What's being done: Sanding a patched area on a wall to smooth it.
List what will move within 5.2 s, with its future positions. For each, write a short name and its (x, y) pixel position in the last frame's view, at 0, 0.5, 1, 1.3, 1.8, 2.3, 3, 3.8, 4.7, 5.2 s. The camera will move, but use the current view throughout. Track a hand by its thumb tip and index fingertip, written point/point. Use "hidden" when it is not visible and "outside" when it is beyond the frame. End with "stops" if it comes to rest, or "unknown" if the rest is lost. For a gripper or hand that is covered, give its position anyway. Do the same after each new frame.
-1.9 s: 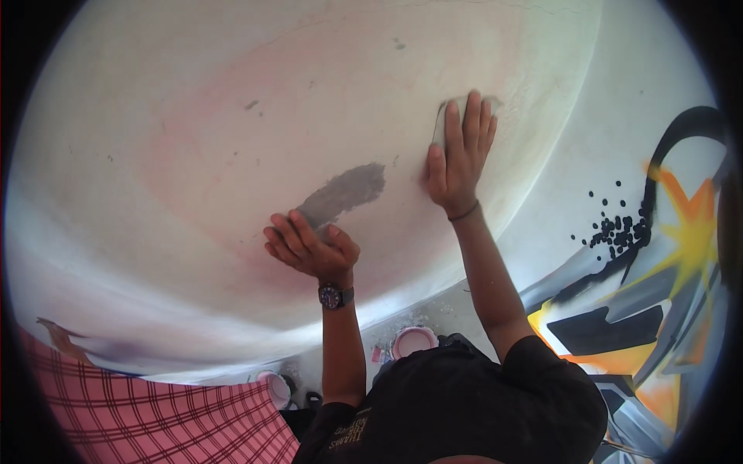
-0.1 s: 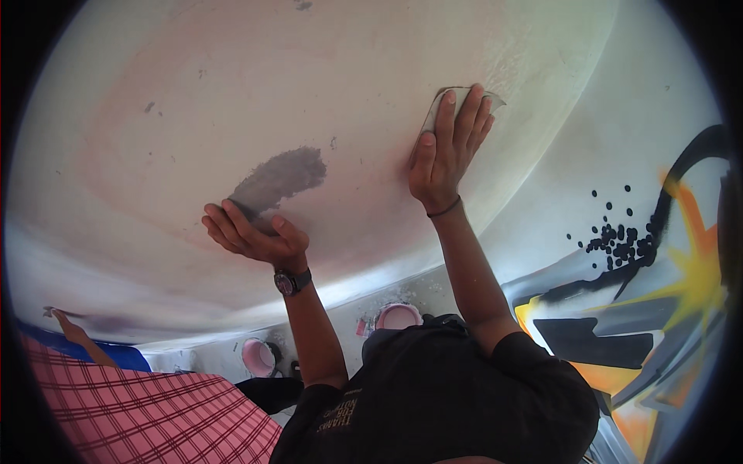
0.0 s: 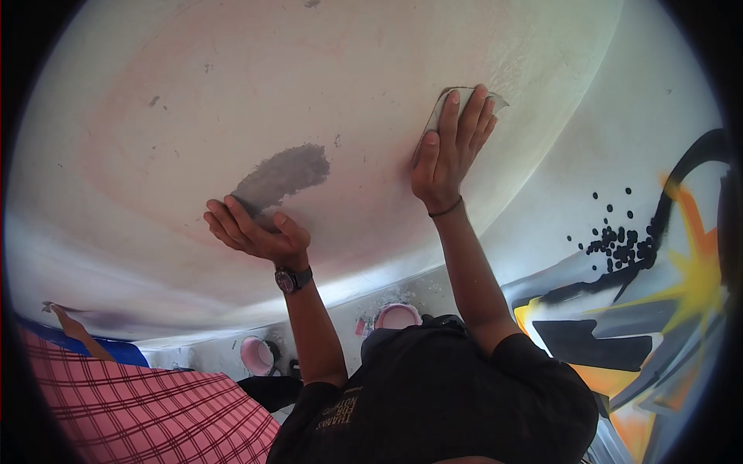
grey sandpaper sheet: (457, 118) (448, 141) (448, 116) (436, 156) (448, 131) (460, 80) (439, 137) (426, 144) (428, 106) (429, 79)
right hand: (435, 134)/(453, 89) (423, 153)/(441, 112) (420, 132)/(431, 86) (409, 173)/(422, 134) (418, 148)/(434, 105) (428, 94)/(437, 42) (409, 146)/(417, 101) (398, 163)/(399, 123) unknown

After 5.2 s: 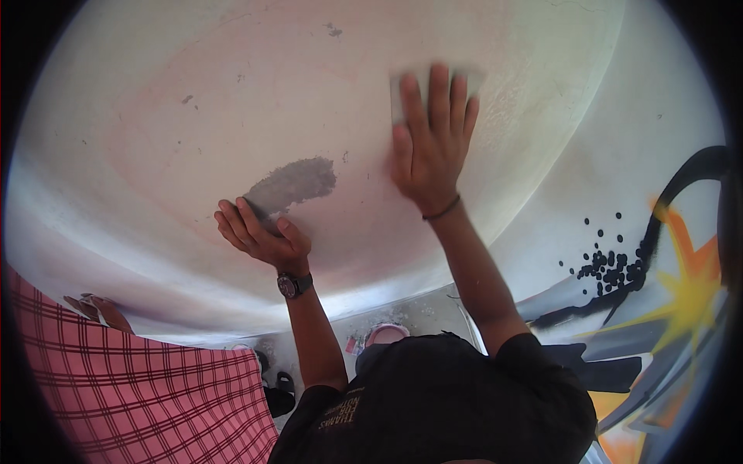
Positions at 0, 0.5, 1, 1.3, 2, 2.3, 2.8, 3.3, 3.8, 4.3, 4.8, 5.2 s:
grey sandpaper sheet: (432, 107) (436, 94) (413, 203) (442, 82) (431, 138) (449, 62) (429, 116) (422, 170) (427, 142) (433, 106) (416, 174) (462, 53)
right hand: (402, 125)/(407, 77) (405, 108)/(412, 57) (392, 212)/(396, 181) (410, 97)/(419, 42) (399, 152)/(422, 107) (408, 74)/(437, 17) (395, 132)/(420, 81) (396, 185)/(415, 145) unknown

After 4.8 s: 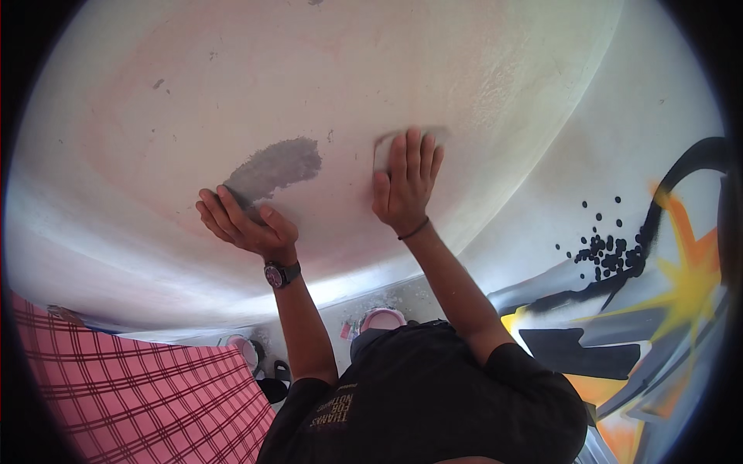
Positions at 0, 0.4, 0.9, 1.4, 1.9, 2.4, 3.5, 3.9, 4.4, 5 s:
grey sandpaper sheet: (406, 155) (454, 26) (392, 177) (363, 188) (448, 138) (383, 179) outside (380, 183) (346, 202) (268, 164)
right hand: (380, 171)/(401, 131) (425, 22)/outside (368, 192)/(387, 156) (338, 204)/(350, 170) (434, 137)/(477, 110) (358, 191)/(395, 155) outside (356, 194)/(367, 162) (371, 175)/(379, 168) (288, 95)/(256, 99)

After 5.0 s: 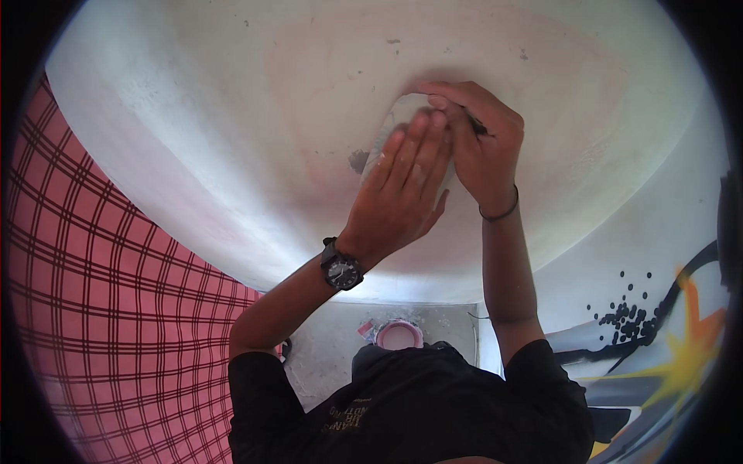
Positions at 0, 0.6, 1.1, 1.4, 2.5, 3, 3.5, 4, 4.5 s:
grey sandpaper sheet: (412, 142) (397, 134) (353, 151) (337, 123) (355, 176) (342, 127) (347, 69) (332, 73) (309, 159)
left hand: (448, 191)/(444, 136) (422, 165)/(414, 116) (395, 172)/(363, 134) (397, 150)/(350, 102) (398, 192)/(366, 154) (397, 156)/(354, 107) (409, 109)/(367, 40) (391, 108)/(351, 46) (362, 179)/(318, 139)
right hand: (451, 98)/(431, 90) (496, 163)/(528, 134) unknown

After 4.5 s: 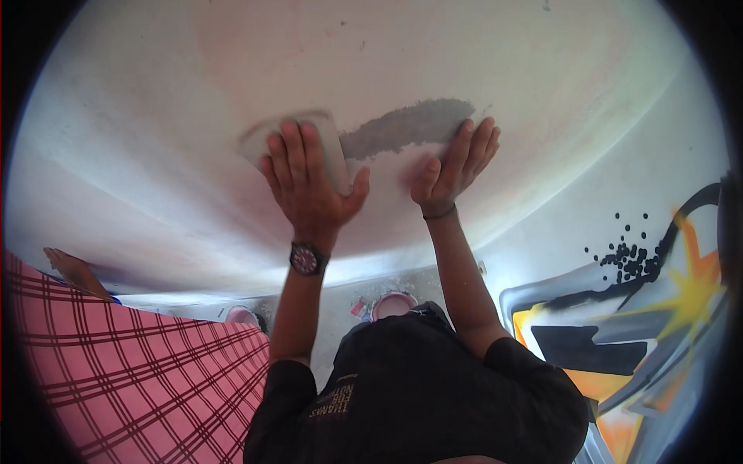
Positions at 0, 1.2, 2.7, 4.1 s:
grey sandpaper sheet: (297, 151) (300, 137) (283, 51) (338, 117)
left hand: (366, 164)/(306, 123) (373, 146)/(319, 98) (393, 78)/(299, 5) (426, 139)/(358, 83)

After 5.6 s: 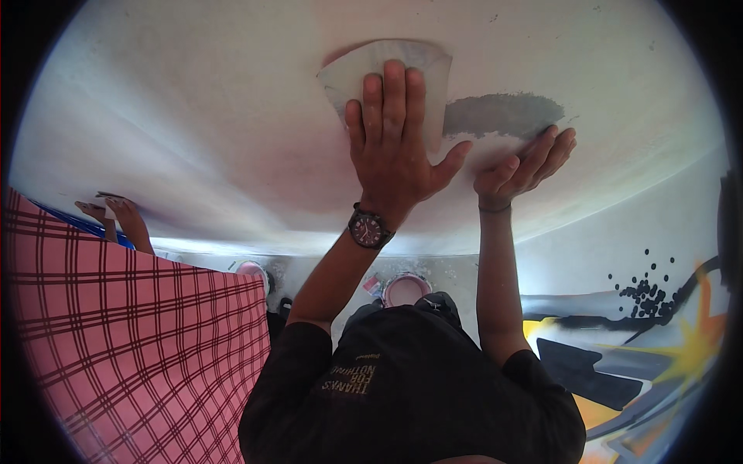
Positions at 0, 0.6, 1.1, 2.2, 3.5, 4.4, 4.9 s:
grey sandpaper sheet: (389, 93) (384, 122) (394, 181) (391, 177) (374, 166) (356, 139) (351, 134)
left hand: (464, 142)/(411, 81) (454, 148)/(411, 96) (438, 190)/(411, 159) (431, 188)/(409, 155) (411, 186)/(390, 153) (405, 145)/(371, 119) (398, 145)/(363, 113)

